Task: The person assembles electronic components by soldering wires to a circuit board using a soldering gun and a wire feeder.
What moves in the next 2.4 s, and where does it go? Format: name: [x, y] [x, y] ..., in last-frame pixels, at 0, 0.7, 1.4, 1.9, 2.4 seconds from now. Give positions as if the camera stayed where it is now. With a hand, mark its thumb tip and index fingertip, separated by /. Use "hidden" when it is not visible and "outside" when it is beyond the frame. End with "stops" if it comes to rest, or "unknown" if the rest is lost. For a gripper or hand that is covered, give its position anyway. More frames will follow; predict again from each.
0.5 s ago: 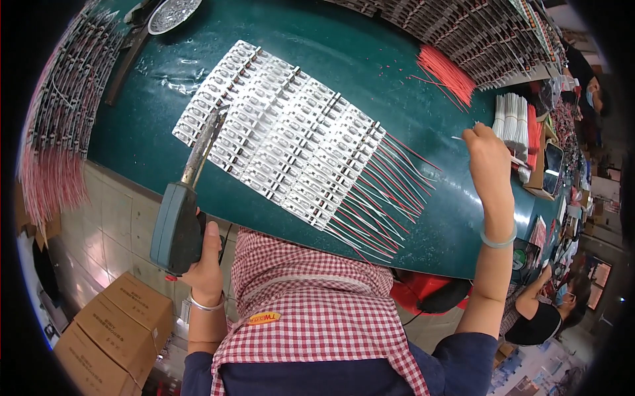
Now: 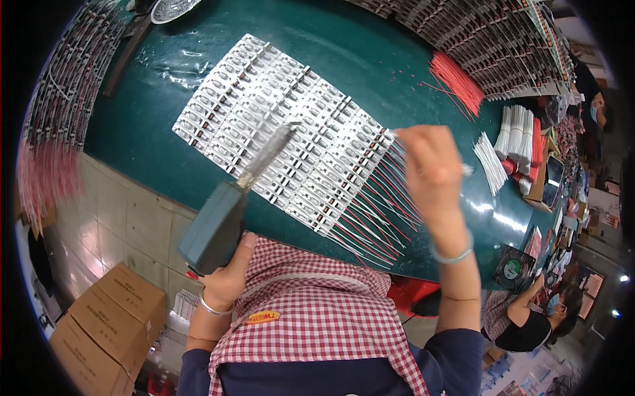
dark green soldering gun: [227, 205] [270, 205] [271, 208] [270, 207] [282, 198]
small bunch of white wires: [432, 151] [377, 167] [379, 167] [380, 167] [381, 161]
left hand: [243, 237]/[229, 215] [275, 237]/[268, 220] [275, 237]/[268, 225] [274, 240]/[268, 222] [281, 232]/[275, 215]
right hand: [409, 146]/[403, 133] [353, 172]/[347, 149] unknown

